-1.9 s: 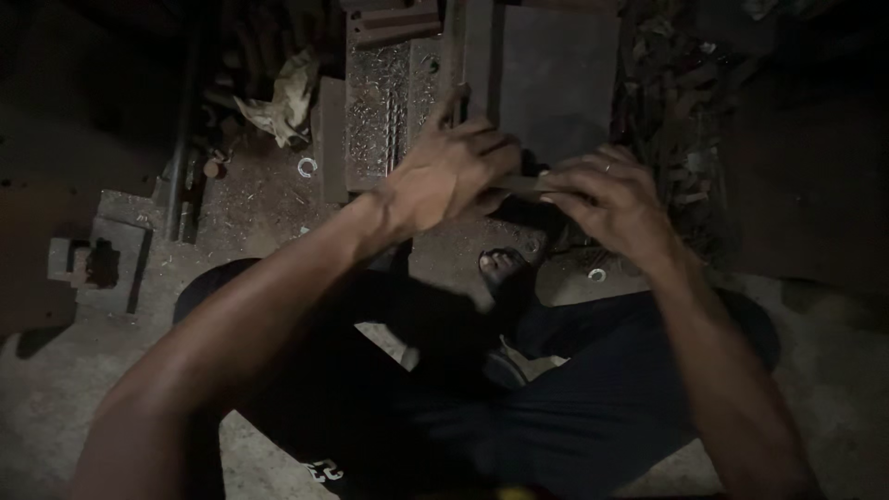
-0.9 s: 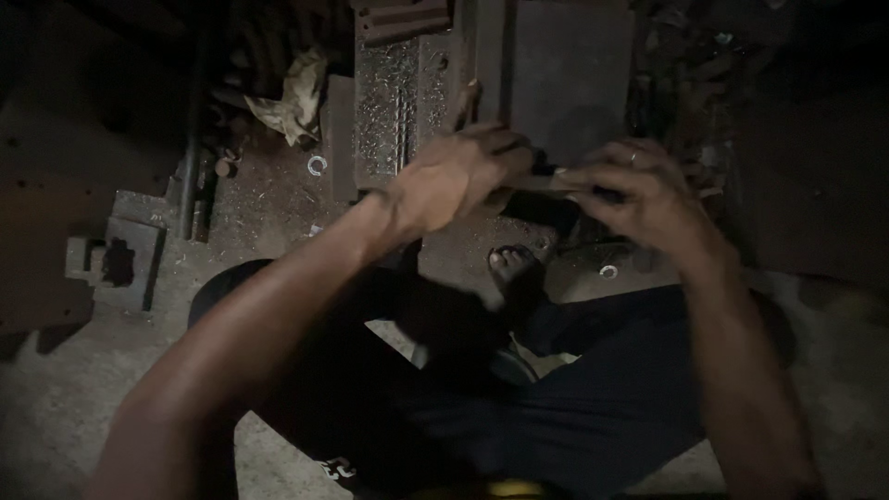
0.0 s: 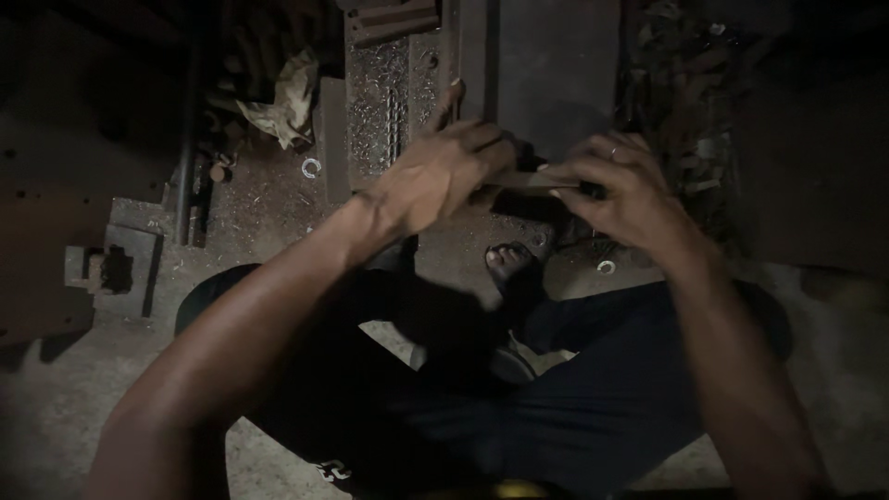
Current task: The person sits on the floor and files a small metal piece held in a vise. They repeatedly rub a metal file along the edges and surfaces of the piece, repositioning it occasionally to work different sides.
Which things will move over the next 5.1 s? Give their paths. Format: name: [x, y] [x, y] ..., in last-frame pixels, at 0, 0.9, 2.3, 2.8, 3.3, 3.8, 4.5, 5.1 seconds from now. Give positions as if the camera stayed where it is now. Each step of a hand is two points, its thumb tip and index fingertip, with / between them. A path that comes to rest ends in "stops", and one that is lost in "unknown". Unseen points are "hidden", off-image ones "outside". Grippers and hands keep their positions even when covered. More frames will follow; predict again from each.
small flat metal bar with holes: [531, 181] [529, 181] [718, 87] [707, 71] [712, 78] [711, 85] [692, 112] [663, 97]
left hand: [490, 196]/[508, 165] [485, 198]/[507, 158] [490, 126]/[422, 43] [503, 161]/[455, 50] [471, 101]/[442, 52] [458, 91]/[440, 53] [452, 78]/[419, 31] [452, 88]/[437, 47]
right hand: [555, 199]/[547, 172] [554, 197]/[544, 169] [692, 85]/[694, 81] [705, 71]/[690, 66] [733, 73]/[720, 67] [732, 86]/[711, 87] [703, 102]/[675, 100] [654, 94]/[652, 111]

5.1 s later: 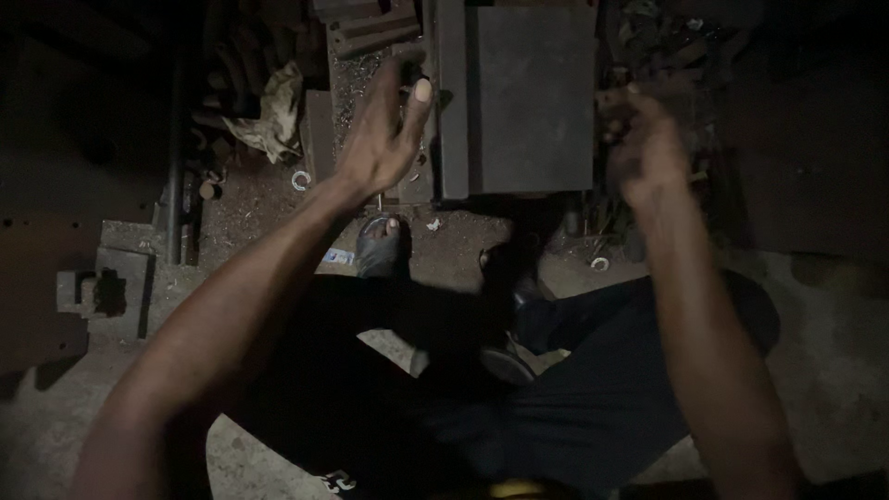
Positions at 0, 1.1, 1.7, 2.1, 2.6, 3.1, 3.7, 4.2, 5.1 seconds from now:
small flat metal bar with holes: [643, 94] [603, 54] [546, 67] [520, 53] [493, 63] [499, 57] [547, 82] [539, 81] [505, 71]
left hand: [431, 93]/[418, 56] [426, 91]/[414, 58] [441, 101]/[414, 49] [437, 88]/[409, 35] [443, 94]/[417, 16] [439, 84]/[437, 5] [409, 61]/[395, 31] [389, 60]/[376, 36] [460, 61]/[377, 26]
right hand: [634, 92]/[633, 108] [591, 92]/[622, 61] [576, 78]/[574, 63] [573, 59]/[557, 42] [526, 75]/[515, 43] [529, 88]/[545, 45] [537, 90]/[513, 69] [566, 94]/[567, 74] [531, 82]/[527, 58]

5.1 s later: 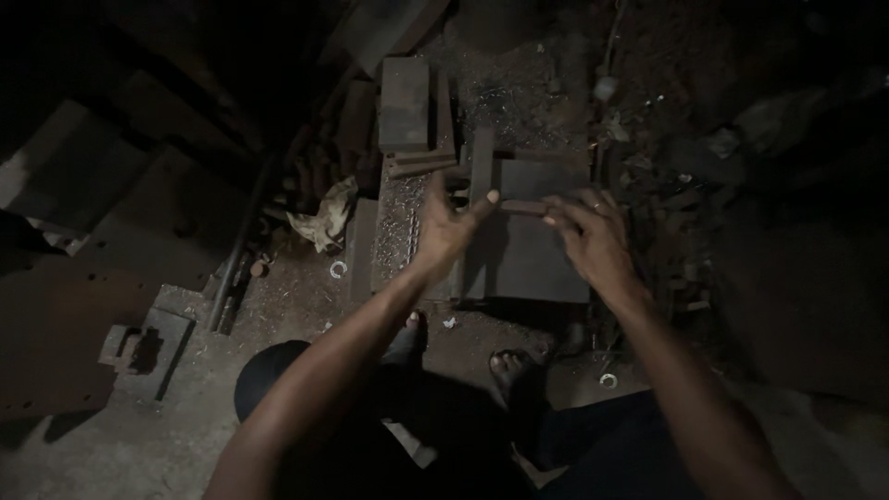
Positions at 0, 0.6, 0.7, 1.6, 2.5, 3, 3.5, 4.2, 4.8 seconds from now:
small flat metal bar with holes: [531, 207] [533, 209] [533, 209] [538, 210] [538, 221] [534, 220] [537, 215] [507, 194] [507, 193]
left hand: [498, 199]/[436, 168] [494, 199]/[435, 168] [496, 202]/[460, 171] [499, 201]/[465, 169] [497, 221]/[467, 172] [488, 207]/[460, 177] [487, 208]/[468, 175] [489, 209]/[457, 178] [491, 207]/[467, 176]
right hand: [550, 216]/[548, 199] [561, 226]/[564, 205] [560, 226]/[563, 205] [561, 225]/[562, 204] [564, 248]/[561, 234] [562, 240]/[559, 227] [559, 238]/[563, 213] [510, 250]/[510, 217] [505, 253]/[502, 221]

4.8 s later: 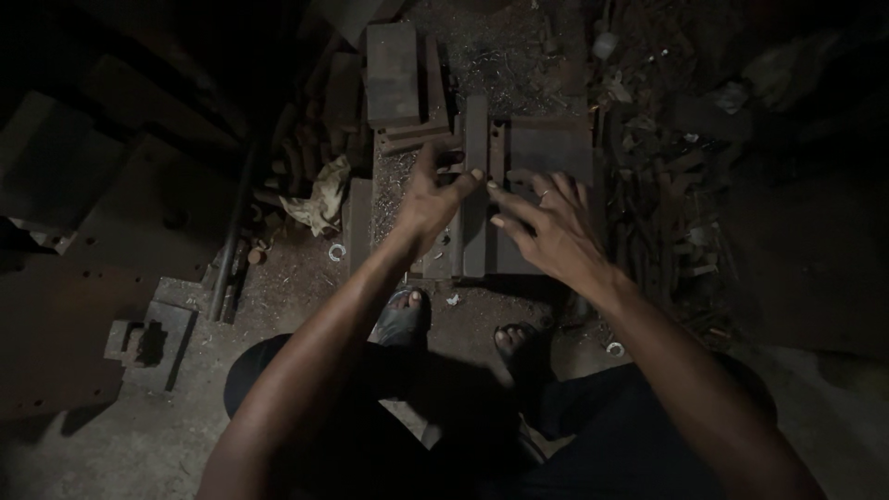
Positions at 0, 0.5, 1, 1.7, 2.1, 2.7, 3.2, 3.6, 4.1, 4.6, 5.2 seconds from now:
small flat metal bar with holes: [497, 160] [516, 183] [523, 198] [528, 214] [523, 212] [525, 211] [525, 205] [524, 210] [523, 216] [530, 217] [523, 205]
left hand: [480, 176]/[454, 144] [479, 177]/[451, 142] [481, 180]/[452, 141] [478, 180]/[431, 140] [480, 180]/[451, 142] [490, 207]/[455, 144] [476, 176]/[449, 151] [471, 178]/[452, 151] [486, 189]/[450, 154] [488, 214]/[453, 155] [483, 190]/[453, 155]
right hand: [497, 224]/[493, 190] [528, 227]/[533, 207] [544, 243]/[547, 198] [548, 220]/[541, 200] [536, 219]/[528, 203] [535, 221]/[531, 205] [541, 224]/[542, 207] [542, 232]/[537, 204] [531, 230]/[525, 209] [593, 185]/[591, 166] [550, 220]/[549, 202]

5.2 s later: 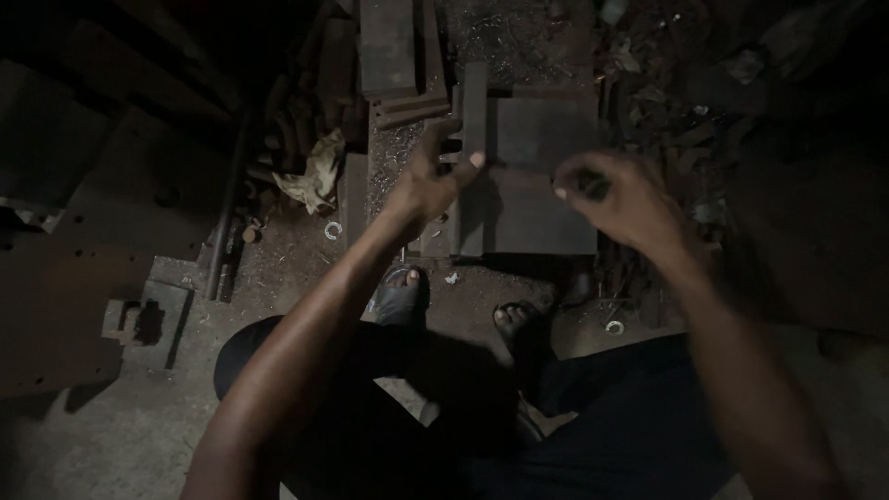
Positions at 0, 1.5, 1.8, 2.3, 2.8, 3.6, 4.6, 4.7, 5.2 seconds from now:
small flat metal bar with holes: [528, 178] [533, 178] [528, 179] [528, 178] [527, 173] [681, 177] [654, 176] [662, 179] [665, 181]
left hand: [485, 162]/[453, 123] [494, 175]/[448, 119] [492, 178]/[453, 119] [491, 178]/[455, 122] [486, 159]/[451, 119] [534, 259]/[478, 121] [535, 263]/[472, 135] [531, 264]/[470, 136] [534, 265]/[481, 141]
right hand: [557, 194]/[556, 174] [524, 200]/[525, 169] [541, 190]/[545, 170] [542, 189]/[543, 168] [551, 183]/[546, 158] [686, 183]/[680, 177] [624, 179]/[681, 155] [632, 176]/[665, 164] [635, 177]/[631, 170]

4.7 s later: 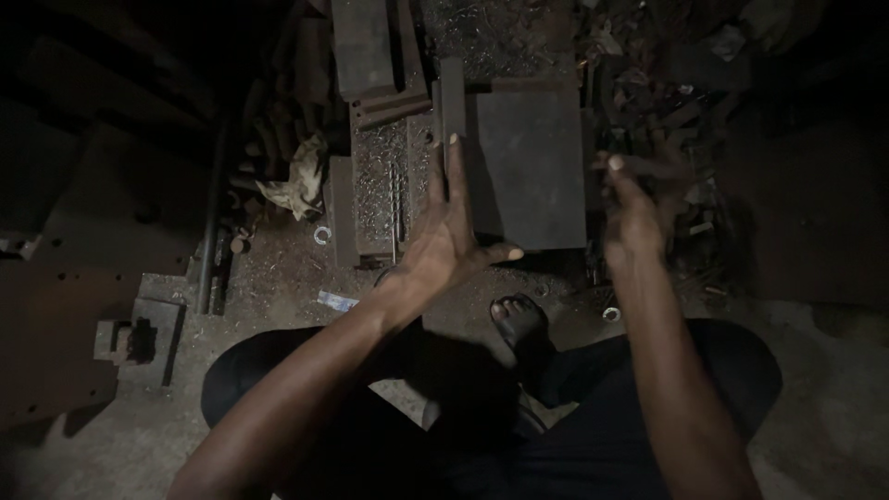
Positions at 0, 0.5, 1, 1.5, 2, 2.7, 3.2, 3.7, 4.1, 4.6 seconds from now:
small flat metal bar with holes: [642, 165] [645, 167] [656, 167] [545, 177] [543, 179] [543, 180] [544, 178] [540, 174] [543, 171] [481, 186]
left hand: [514, 260]/[444, 134] [516, 261]/[455, 139] [510, 383]/[553, 350] [524, 378]/[544, 361] [537, 401]/[540, 388] [534, 389]/[532, 381] [534, 391]/[537, 375] [546, 372]/[529, 365] [538, 376]/[527, 368] [418, 153]/[401, 132]
right hand: [611, 164]/[645, 150] [615, 165]/[612, 158] [613, 193]/[716, 144] [554, 216]/[560, 177] [546, 219]/[554, 187] [544, 220]/[552, 187] [544, 220]/[554, 184] [542, 216]/[548, 180] [546, 212]/[553, 179] [488, 239]/[495, 180]

